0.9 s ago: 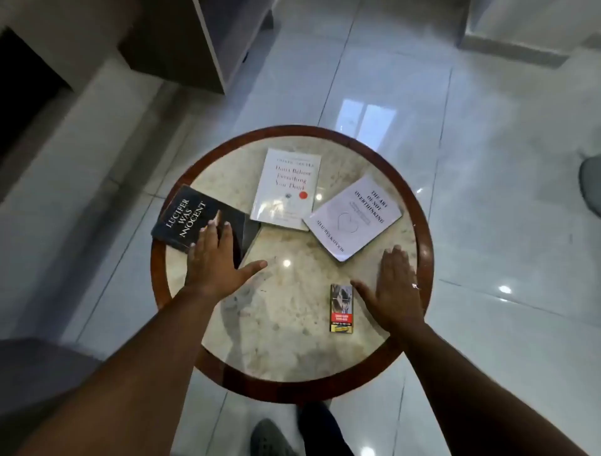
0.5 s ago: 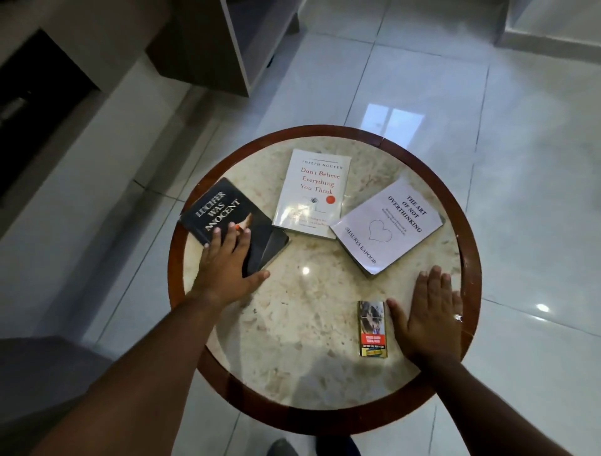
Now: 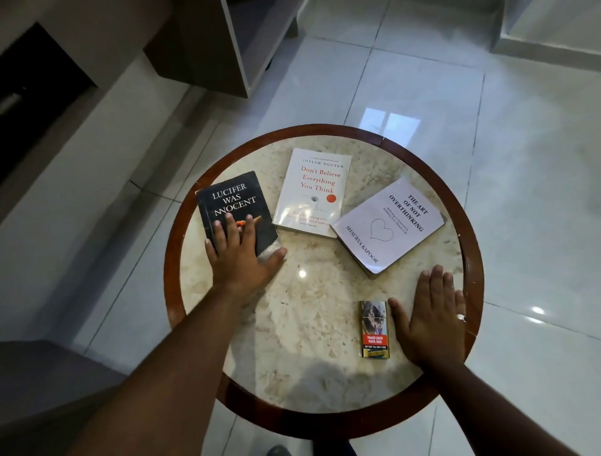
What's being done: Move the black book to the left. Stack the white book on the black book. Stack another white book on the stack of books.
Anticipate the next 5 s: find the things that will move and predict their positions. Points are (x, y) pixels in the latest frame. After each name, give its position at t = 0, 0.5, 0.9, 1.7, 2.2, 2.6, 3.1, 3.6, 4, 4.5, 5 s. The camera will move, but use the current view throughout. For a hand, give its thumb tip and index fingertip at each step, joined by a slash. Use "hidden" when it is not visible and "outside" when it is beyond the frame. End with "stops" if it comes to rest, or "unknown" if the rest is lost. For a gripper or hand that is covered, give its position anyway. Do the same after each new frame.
black book (Lucifer Was Innocent): (239, 223) (230, 238) (227, 235) (227, 235) (227, 235) hidden hidden hidden hidden hidden hidden
white book with red title (Don't Believe Everything You Think): (313, 192) (313, 192) (313, 192) (302, 180) (228, 245) (225, 238) (227, 238) stops
white book with heart drawing (The Art of Not Overthinking): (389, 225) (389, 225) (389, 225) (389, 225) (389, 225) (389, 225) (389, 225) (389, 225) (394, 227) (257, 210) (219, 229)
left hand: (284, 248)/(249, 215) (268, 274)/(238, 231) (317, 221)/(280, 194) (335, 193)/(284, 148) (267, 248)/(204, 214) (266, 237)/(202, 216) (269, 239)/(207, 214) (406, 259)/(372, 197) (408, 269)/(388, 199) (293, 221)/(230, 188) (261, 244)/(198, 221)

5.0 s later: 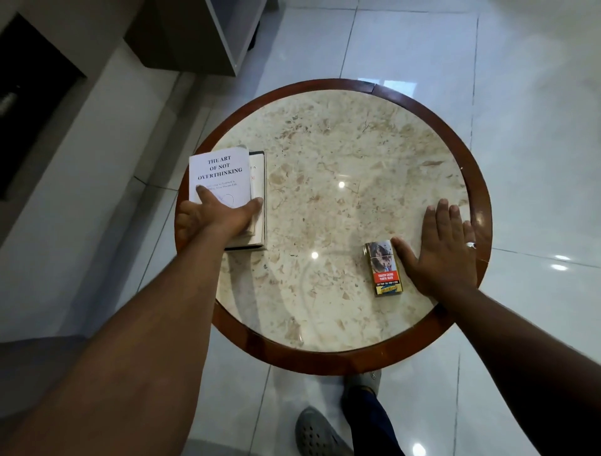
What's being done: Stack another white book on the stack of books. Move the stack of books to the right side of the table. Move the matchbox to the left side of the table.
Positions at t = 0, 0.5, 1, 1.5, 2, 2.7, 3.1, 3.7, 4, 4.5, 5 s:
white book with heart drawing (The Art of Not Overthinking): (221, 193) (229, 198) (246, 196) (276, 145) (305, 164) (395, 164) (400, 168) stops
small red and yellow matchbox: (383, 268) (383, 268) (383, 268) (383, 268) (383, 268) (383, 268) (383, 268) (383, 268) (371, 270) (248, 220) (237, 205)
left hand: (263, 200)/(200, 188) (275, 209)/(207, 188) (244, 177)/(219, 201) (243, 122)/(247, 135) (287, 141)/(275, 147) (380, 141)/(360, 157) (381, 142)/(363, 160) (405, 297)/(371, 224) (377, 303)/(359, 249) (257, 251)/(238, 197) (243, 234)/(225, 178)
right hand: (397, 237)/(433, 206) (398, 238)/(433, 207) (263, 172)/(276, 191) (311, 112)/(302, 128) (332, 145)/(332, 145) (424, 129)/(425, 154) (430, 139)/(437, 156) (437, 241)/(438, 230) (401, 265)/(416, 232) (358, 270)/(386, 232) (356, 269)/(386, 231)

